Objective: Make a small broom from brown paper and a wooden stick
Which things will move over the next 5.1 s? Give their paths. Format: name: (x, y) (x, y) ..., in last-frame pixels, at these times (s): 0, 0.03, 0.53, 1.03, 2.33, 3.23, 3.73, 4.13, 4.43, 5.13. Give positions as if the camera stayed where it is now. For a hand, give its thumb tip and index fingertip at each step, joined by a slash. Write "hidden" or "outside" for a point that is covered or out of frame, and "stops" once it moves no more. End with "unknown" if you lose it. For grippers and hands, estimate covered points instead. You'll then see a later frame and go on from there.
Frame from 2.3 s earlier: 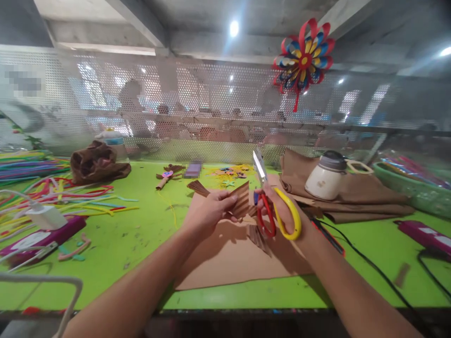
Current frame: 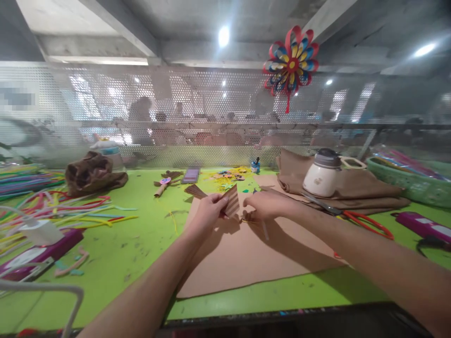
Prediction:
pleated brown paper piece: (230, 202) (231, 202) (233, 203) (248, 212) (249, 208) stops
smaller pleated brown paper piece: (248, 215) (248, 215) (280, 200) (300, 216) (262, 226) hidden hidden hidden hidden hidden
left hand: (231, 199)/(230, 205) (230, 199)/(229, 205) (233, 201)/(232, 207) (245, 206)/(242, 219) (249, 211)/(252, 211) (249, 216)/(254, 217) (247, 214)/(252, 213) (248, 213)/(253, 216) (249, 215)/(255, 214) (252, 216)/(256, 216)
right hand: (253, 215)/(250, 212) (250, 216)/(249, 214) (291, 207)/(294, 211) (290, 222)/(292, 223) (251, 214)/(247, 221) (248, 214)/(253, 220) stops

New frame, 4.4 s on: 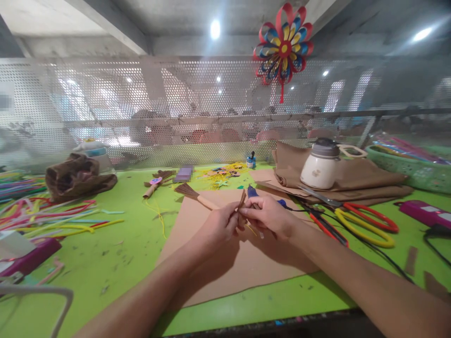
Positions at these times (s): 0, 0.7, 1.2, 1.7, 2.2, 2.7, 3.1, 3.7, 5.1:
pleated brown paper piece: (241, 204) (241, 204) (244, 205) (243, 205) (244, 202) (245, 202) (243, 206) (242, 202) (243, 188)
left hand: (240, 214)/(247, 212) (243, 215)/(249, 214) (248, 214)/(249, 201) (247, 214)/(253, 208) (246, 212)/(251, 203) (247, 212)/(245, 220) (248, 213)/(245, 223) (245, 210)/(243, 219) (256, 200)/(251, 209)
right hand: (239, 211)/(246, 217) (238, 211)/(245, 217) (239, 211)/(245, 216) (239, 213)/(248, 220) (239, 209)/(246, 214) (240, 205)/(248, 209) (248, 195)/(255, 198) (259, 183)/(260, 192) (254, 193)/(255, 199)

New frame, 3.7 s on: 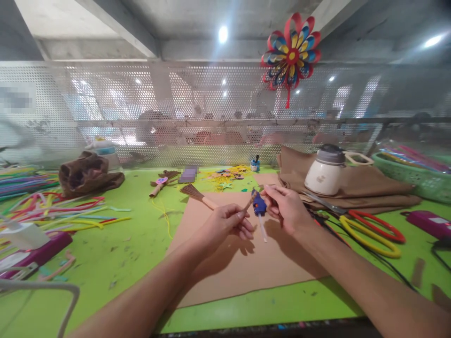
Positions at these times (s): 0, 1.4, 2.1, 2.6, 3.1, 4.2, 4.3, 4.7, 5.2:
pleated brown paper piece: (247, 205) (249, 190) (248, 194) (249, 194) (249, 194) (249, 203) (246, 203) (228, 189) (233, 196)
smaller pleated brown paper piece: hidden hidden hidden hidden hidden (275, 222) (274, 223) (257, 206) (252, 201)
left hand: (250, 213)/(248, 222) (262, 203)/(257, 212) (261, 206)/(258, 216) (261, 204)/(256, 214) (265, 204)/(261, 217) (274, 213)/(270, 215) (269, 209)/(262, 218) (251, 198)/(244, 203) (249, 197)/(249, 211)
right hand: (265, 186)/(265, 195) (261, 196)/(261, 202) (258, 205)/(258, 210) (257, 202)/(258, 208) (258, 203)/(256, 204) (264, 187)/(244, 200) (264, 187)/(244, 205) (259, 200)/(256, 209) (255, 204)/(250, 210)

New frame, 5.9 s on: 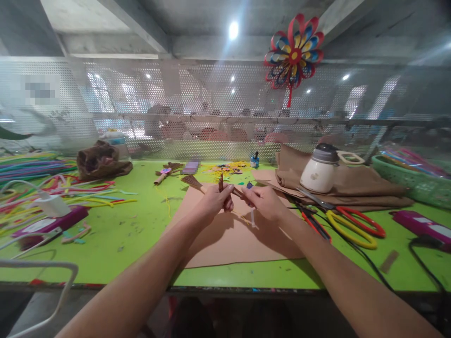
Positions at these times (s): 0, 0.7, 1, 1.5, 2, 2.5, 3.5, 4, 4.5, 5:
pleated brown paper piece: (221, 184) (220, 183) (226, 185) (234, 195) (240, 194) (241, 192) (230, 191) (230, 191) (230, 191) (226, 189)
smaller pleated brown paper piece: (238, 192) (238, 190) (241, 191) (244, 190) (249, 185) (246, 190) (249, 189) (251, 182) (247, 185) (240, 191)
left hand: (236, 186)/(232, 201) (236, 182)/(237, 203) (239, 190)/(240, 195) (243, 197)/(240, 204) (235, 201)/(237, 204) (236, 204)/(241, 202) (247, 195)/(247, 203) (248, 195)/(246, 205) (245, 199)/(244, 204) (241, 202)/(242, 204)
right hand: (243, 189)/(248, 205) (242, 194)/(244, 201) (246, 192)/(249, 199) (248, 192)/(245, 185) (277, 165)/(279, 172) (247, 184)/(251, 188) (255, 180)/(249, 184) (244, 190)/(248, 197) (242, 194)/(243, 199) (240, 198)/(240, 204)

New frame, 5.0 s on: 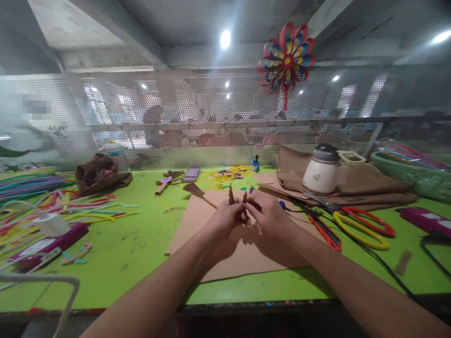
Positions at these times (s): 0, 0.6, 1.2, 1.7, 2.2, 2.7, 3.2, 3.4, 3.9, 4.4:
pleated brown paper piece: (231, 196) (230, 196) (231, 195) (234, 197) (237, 199) (239, 200) (244, 208) (247, 206) (248, 201) (247, 202)
smaller pleated brown paper piece: (245, 197) (240, 198) (247, 189) (252, 191) (256, 188) (263, 187) (262, 194) (271, 187) (261, 191) (261, 189)
left hand: (247, 209)/(248, 211) (244, 209)/(243, 211) (249, 207)/(248, 212) (250, 210)/(251, 217) (252, 213)/(254, 218) (254, 209)/(259, 218) (260, 218)/(257, 221) (258, 208)/(258, 214) (254, 203)/(254, 211) (253, 203)/(255, 215)
right hand: (246, 205)/(246, 211) (245, 206)/(238, 208) (257, 190)/(247, 196) (261, 185)/(253, 200) (248, 199)/(241, 197) (258, 192)/(254, 189) (248, 199)/(254, 206) (255, 191)/(261, 197) (247, 201)/(247, 200) (251, 196)/(253, 200)

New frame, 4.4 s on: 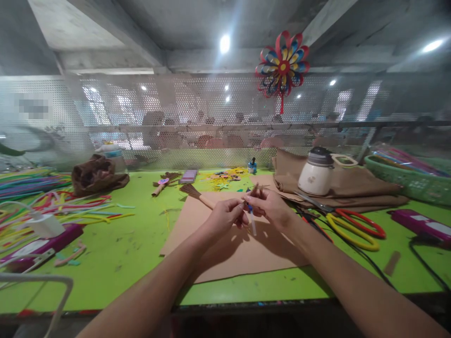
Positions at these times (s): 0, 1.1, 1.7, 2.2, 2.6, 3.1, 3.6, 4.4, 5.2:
pleated brown paper piece: (242, 204) (239, 207) hidden hidden hidden hidden hidden (235, 191) (244, 196)
smaller pleated brown paper piece: (255, 192) (250, 197) hidden hidden hidden hidden (247, 197) hidden hidden
left hand: (248, 205)/(249, 217) (242, 209)/(246, 216) (238, 210)/(240, 216) (237, 204)/(239, 214) (233, 212)/(236, 219) (236, 205)/(235, 214) unknown
right hand: (246, 198)/(247, 201) (242, 203)/(247, 210) (238, 208)/(238, 217) (235, 203)/(237, 211) (236, 205)/(238, 216) (235, 202)/(236, 210) (236, 195)/(236, 201) (249, 186)/(248, 195) (251, 186)/(248, 195)

